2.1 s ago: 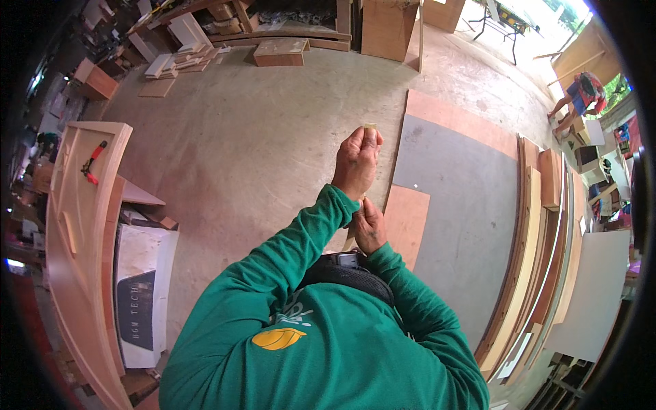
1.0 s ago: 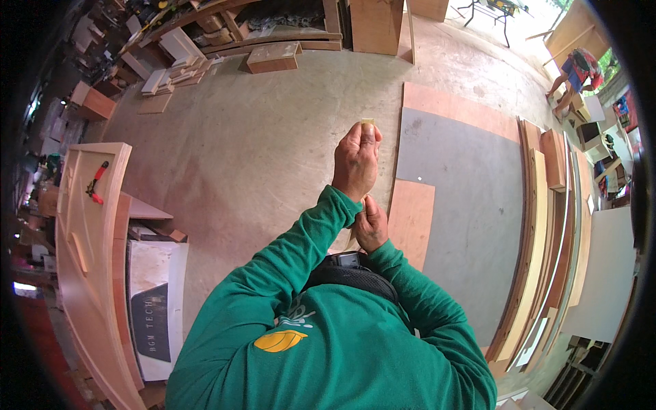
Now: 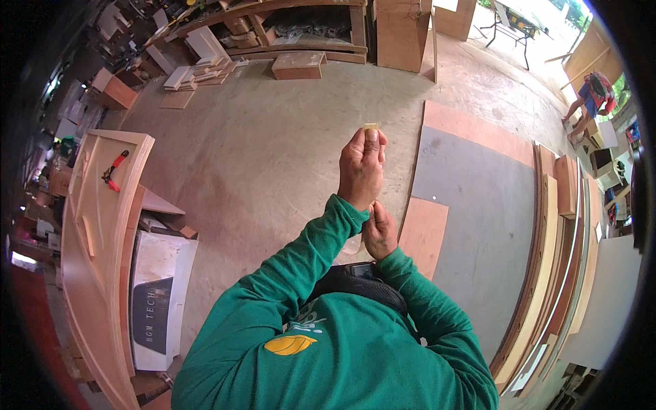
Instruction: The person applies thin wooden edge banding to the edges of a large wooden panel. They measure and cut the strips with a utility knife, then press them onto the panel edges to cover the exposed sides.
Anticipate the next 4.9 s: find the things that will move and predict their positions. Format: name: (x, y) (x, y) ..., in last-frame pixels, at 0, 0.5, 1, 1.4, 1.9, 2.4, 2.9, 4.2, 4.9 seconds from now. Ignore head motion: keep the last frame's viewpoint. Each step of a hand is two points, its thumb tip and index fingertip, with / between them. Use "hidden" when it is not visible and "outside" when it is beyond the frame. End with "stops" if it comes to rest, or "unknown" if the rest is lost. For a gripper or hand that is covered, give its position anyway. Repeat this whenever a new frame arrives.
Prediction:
thin edge banding strip: (371, 206) (370, 205) (367, 211) (388, 152) (361, 174) (332, 195) (311, 191) (361, 205) (386, 234)
left hand: (374, 129)/(383, 143) (374, 136)/(383, 149) (378, 143)/(385, 157) (389, 156)/(382, 171) (364, 177)/(352, 190) (330, 197)/(324, 209) (311, 199)/(309, 186) (371, 214)/(377, 200) (393, 245)/(401, 233)
right hand: (366, 205)/(361, 215) (366, 211)/(359, 220) (363, 213)/(356, 219) (381, 205)/(380, 192) (379, 192)/(372, 188) (338, 198)/(337, 201) (331, 192)/(332, 197) (388, 218)/(382, 217) (407, 245)/(401, 246)

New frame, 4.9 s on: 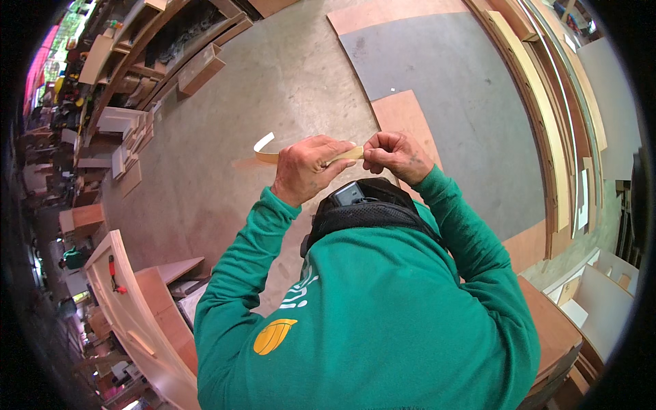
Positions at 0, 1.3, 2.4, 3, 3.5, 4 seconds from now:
thin edge banding strip: (338, 157) (324, 148) (324, 142) (262, 149) (309, 137) (315, 133)
left hand: (350, 162)/(350, 145) (334, 153)/(331, 136) (329, 148)/(328, 129) (335, 148)/(337, 129) (323, 142)/(318, 123) (333, 136)/(330, 122)
right hand: (367, 153)/(364, 157) (364, 141)/(358, 146) (353, 137)/(348, 141) (355, 144)/(357, 139) (380, 133)/(376, 138) (349, 123)/(341, 128)

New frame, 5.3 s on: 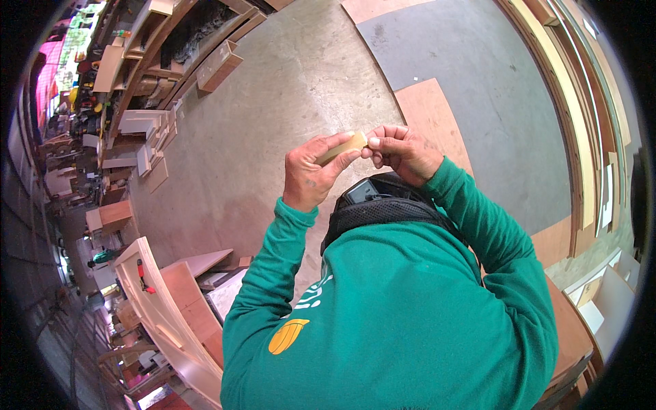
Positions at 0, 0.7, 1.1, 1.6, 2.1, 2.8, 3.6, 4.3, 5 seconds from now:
thin edge banding strip: (336, 150) (347, 143) (328, 91) (331, 120) (328, 120) (312, 128) (325, 154) (332, 160) (238, 235)
left hand: (355, 154)/(349, 135) (356, 148)/(353, 128) (340, 91)/(329, 82) (303, 67)/(312, 67) (282, 86)/(312, 69) (244, 102)/(269, 77) (261, 95)/(284, 92) (272, 94)/(296, 99) (268, 163)/(269, 167)
right hand: (373, 139)/(365, 141) (377, 132)/(370, 136) (349, 141)/(341, 127) (337, 128)/(339, 135) (341, 130)/(341, 141) (323, 140)/(318, 142) (327, 147)/(329, 166) (328, 150)/(332, 162) (278, 149)/(273, 139)

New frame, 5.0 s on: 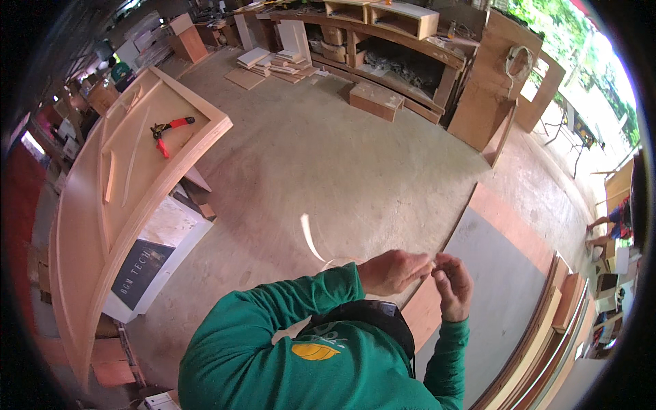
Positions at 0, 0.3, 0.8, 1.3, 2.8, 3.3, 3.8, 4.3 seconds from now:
thin edge banding strip: (326, 260) (288, 242) (299, 202) (337, 113) (357, 55) (347, 76) (358, 63) (352, 93)
left hand: (425, 271)/(417, 271) (388, 255)/(383, 249) (371, 204)/(372, 203) (379, 105)/(381, 109) (386, 59)/(386, 64) (384, 71)/(384, 74) (366, 62)/(363, 67) (355, 92)/(349, 94)
right hand: (437, 273)/(437, 261) (398, 250)/(400, 246) (377, 199)/(380, 196) (385, 110)/(387, 106) (383, 65)/(389, 68) (386, 68)/(389, 68) (366, 63)/(370, 65) (399, 106)/(402, 109)

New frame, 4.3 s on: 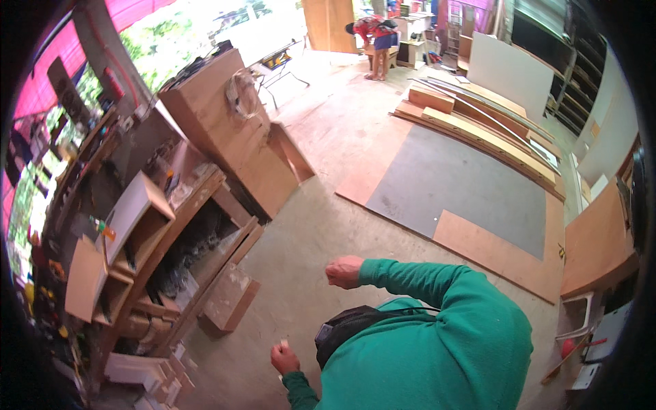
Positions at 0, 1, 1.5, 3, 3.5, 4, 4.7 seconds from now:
thin edge banding strip: (284, 345) (334, 343) (288, 320) hidden hidden hidden hidden
black and yellow utility knife: hidden hidden hidden (163, 85) (163, 85) (163, 82) (133, 109)
left hand: (284, 343)/(284, 349) (336, 337)/(330, 343) (290, 320)/(286, 325) (280, 350)/(282, 357) (258, 327)/(261, 335) (248, 318)/(250, 326) (269, 338)/(265, 343)
right hand: (332, 286)/(333, 281) (429, 272)/(434, 280) (426, 294)/(430, 300) (234, 218)/(233, 214) (177, 80)/(174, 75) (182, 76)/(181, 74) (157, 101)/(160, 107)

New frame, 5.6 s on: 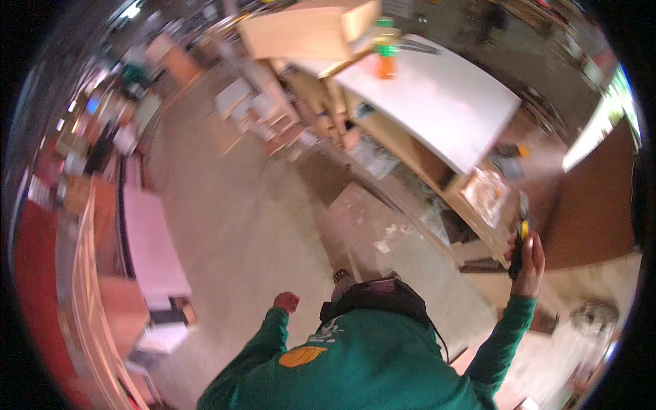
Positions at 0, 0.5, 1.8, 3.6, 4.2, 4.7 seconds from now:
thin edge banding strip: hidden (277, 339) outside outside outside outside
black and yellow utility knife: (522, 235) (377, 233) (254, 384) outside outside outside
left hand: (297, 303)/(294, 302) (292, 301)/(292, 303) outside outside outside outside
right hand: (530, 238)/(521, 230) (397, 222)/(395, 217) (255, 397)/(250, 396) outside outside outside

